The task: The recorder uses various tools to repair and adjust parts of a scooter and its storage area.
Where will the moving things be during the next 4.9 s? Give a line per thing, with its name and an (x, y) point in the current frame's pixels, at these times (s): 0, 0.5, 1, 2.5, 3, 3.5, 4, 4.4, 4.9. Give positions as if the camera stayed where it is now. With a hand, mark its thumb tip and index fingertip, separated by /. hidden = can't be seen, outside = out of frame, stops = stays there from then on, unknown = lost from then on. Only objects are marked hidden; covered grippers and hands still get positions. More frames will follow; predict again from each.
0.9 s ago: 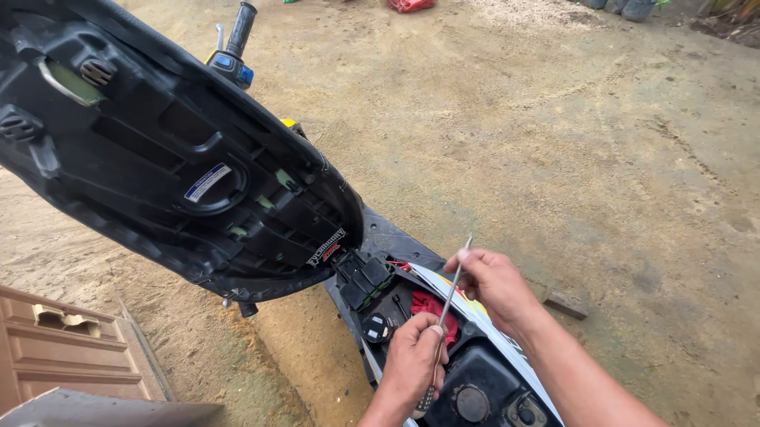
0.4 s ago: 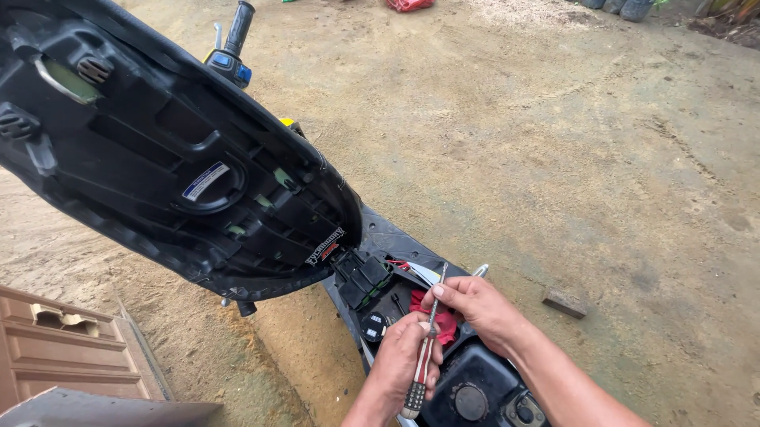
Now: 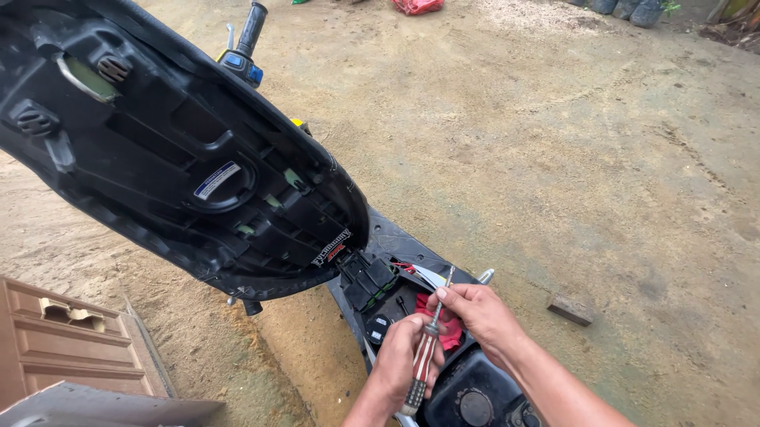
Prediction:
black hinged scooter seat: (178, 152) (178, 152) (175, 157) (451, 382) (453, 389) hidden hidden hidden hidden
left hand: (421, 316)/(442, 329) (410, 359)/(415, 364) (239, 272)/(224, 281) outside/(414, 408) (529, 415)/(505, 351) outside unknown
right hand: (438, 289)/(430, 306) (423, 381)/(426, 376) (436, 352)/(441, 338) (537, 420)/(541, 405) (613, 372)/(602, 361) outside unknown

